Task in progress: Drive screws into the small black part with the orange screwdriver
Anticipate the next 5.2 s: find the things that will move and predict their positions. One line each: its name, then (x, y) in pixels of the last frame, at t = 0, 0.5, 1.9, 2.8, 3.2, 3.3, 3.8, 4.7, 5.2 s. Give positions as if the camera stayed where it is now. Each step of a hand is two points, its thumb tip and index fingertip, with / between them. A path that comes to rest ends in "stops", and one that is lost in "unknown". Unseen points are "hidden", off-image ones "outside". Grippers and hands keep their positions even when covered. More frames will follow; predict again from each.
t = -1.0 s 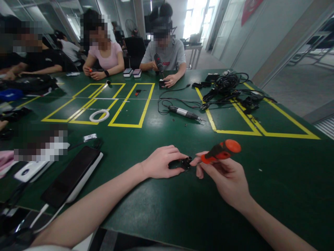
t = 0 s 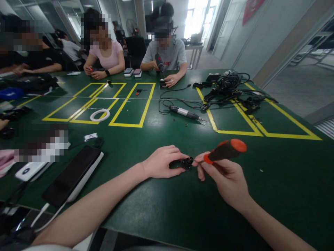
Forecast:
orange and black screwdriver: (218, 153) (219, 156) (225, 161) (221, 155) (221, 157) (218, 153) (222, 151) (224, 164) (226, 162)
right hand: (200, 162)/(195, 163) (200, 163)/(196, 163) (197, 164)/(198, 168) (202, 164)/(198, 160) (200, 162)/(198, 162) (203, 161)/(198, 159) (204, 160)/(198, 163) (200, 164)/(199, 169) (201, 164)/(200, 168)

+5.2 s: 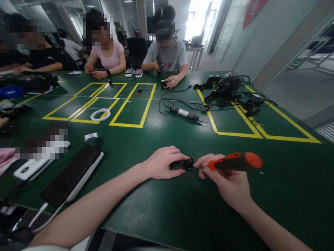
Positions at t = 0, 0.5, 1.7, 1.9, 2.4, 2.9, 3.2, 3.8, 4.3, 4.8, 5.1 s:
orange and black screwdriver: (227, 163) (226, 160) (223, 157) (224, 156) (223, 155) (224, 157) (222, 155) (224, 153) (223, 149) (220, 151) (226, 157)
right hand: (202, 165)/(201, 169) (201, 164)/(200, 167) (203, 163)/(199, 166) (204, 164)/(199, 161) (205, 164)/(199, 164) (206, 164)/(200, 164) (205, 161)/(201, 167) (207, 162)/(200, 161) (204, 161)/(199, 161) (205, 162)/(199, 163) (201, 164)/(201, 167)

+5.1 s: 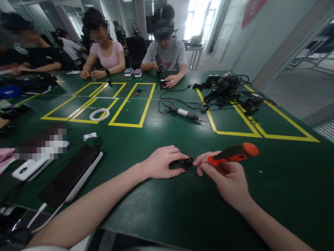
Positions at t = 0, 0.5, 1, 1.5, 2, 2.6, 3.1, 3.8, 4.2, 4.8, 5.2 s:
orange and black screwdriver: (225, 156) (226, 157) (226, 159) (226, 157) (229, 151) (230, 150) (224, 152) (225, 153) (233, 156) (227, 154) (225, 157)
left hand: (185, 171)/(188, 161) (185, 171)/(188, 161) (177, 169)/(189, 162) (176, 169)/(191, 160) (177, 169)/(191, 160) (177, 168)/(190, 157) (176, 168)/(187, 162) (175, 169)/(185, 165) (175, 169)/(183, 166) (175, 170)/(182, 165) (176, 170)/(177, 168)
right hand: (200, 163)/(200, 166) (202, 163)/(201, 165) (200, 164)/(200, 167) (204, 162)/(198, 165) (205, 161)/(203, 158) (203, 160)/(199, 159) (201, 162)/(202, 164) (202, 164)/(200, 165) (201, 164)/(202, 163) (198, 165)/(206, 165) (200, 166)/(202, 167)

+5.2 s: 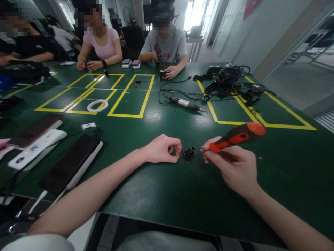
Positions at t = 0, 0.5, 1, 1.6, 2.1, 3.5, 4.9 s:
orange and black screwdriver: (228, 141) (225, 139) (225, 135) (226, 138) (222, 138) (226, 137) (226, 134)
left hand: (176, 159)/(178, 157) (176, 156)/(173, 159) (180, 154)/(177, 157) (179, 156)/(176, 156) (183, 167)/(188, 153) (187, 165)/(189, 154) (188, 165)/(185, 155)
right hand: (202, 152)/(204, 153) (201, 152)/(202, 153) (205, 148)/(200, 150) (201, 152)/(200, 153) (200, 151)/(200, 153) (205, 149)/(201, 150) (206, 148)/(198, 151)

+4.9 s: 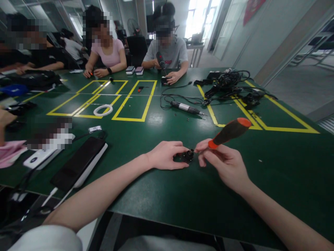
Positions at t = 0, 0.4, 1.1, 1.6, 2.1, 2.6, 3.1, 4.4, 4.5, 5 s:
orange and black screwdriver: (222, 137) (227, 127) (210, 133) (209, 134) (208, 134) (210, 132) (216, 131) (209, 148) (213, 148) (219, 144)
small black part: (185, 157) (185, 151) (171, 142) (173, 150) (174, 151) (182, 143) (184, 149) (186, 152) stops
left hand: (188, 167)/(186, 158) (190, 164)/(181, 158) (172, 145)/(173, 149) (173, 158)/(167, 156) (183, 156)/(167, 155) (186, 150)/(183, 145) (193, 162)/(180, 151) (187, 162)/(188, 155) (186, 163)/(189, 155) (187, 162)/(184, 155)
right hand: (203, 150)/(197, 153) (213, 138)/(206, 140) (200, 145)/(197, 149) (199, 144)/(197, 149) (199, 144)/(197, 149) (200, 143)/(199, 146) (203, 140)/(201, 144) (193, 151)/(195, 157) (196, 151)/(195, 157) (200, 149)/(197, 156)

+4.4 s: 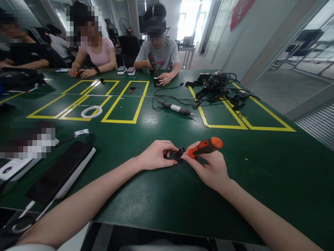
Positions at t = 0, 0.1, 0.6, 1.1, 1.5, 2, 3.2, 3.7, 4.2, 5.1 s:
orange and black screwdriver: (198, 150) (202, 149) (207, 146) (197, 148) (194, 142) (190, 143) (197, 155) (196, 163) (200, 155) (203, 140)
small black part: (177, 154) (178, 155) (179, 155) (176, 155) (176, 157) (172, 156) (174, 159) (173, 161) (173, 159) (173, 159)
right hand: (183, 154)/(185, 159) (186, 153)/(186, 159) (190, 151)/(187, 158) (184, 152)/(184, 159) (184, 150)/(185, 156) (182, 153)/(185, 154) (185, 157)/(187, 162) (186, 161)/(186, 160) (185, 158)/(186, 161) (189, 151)/(188, 156)

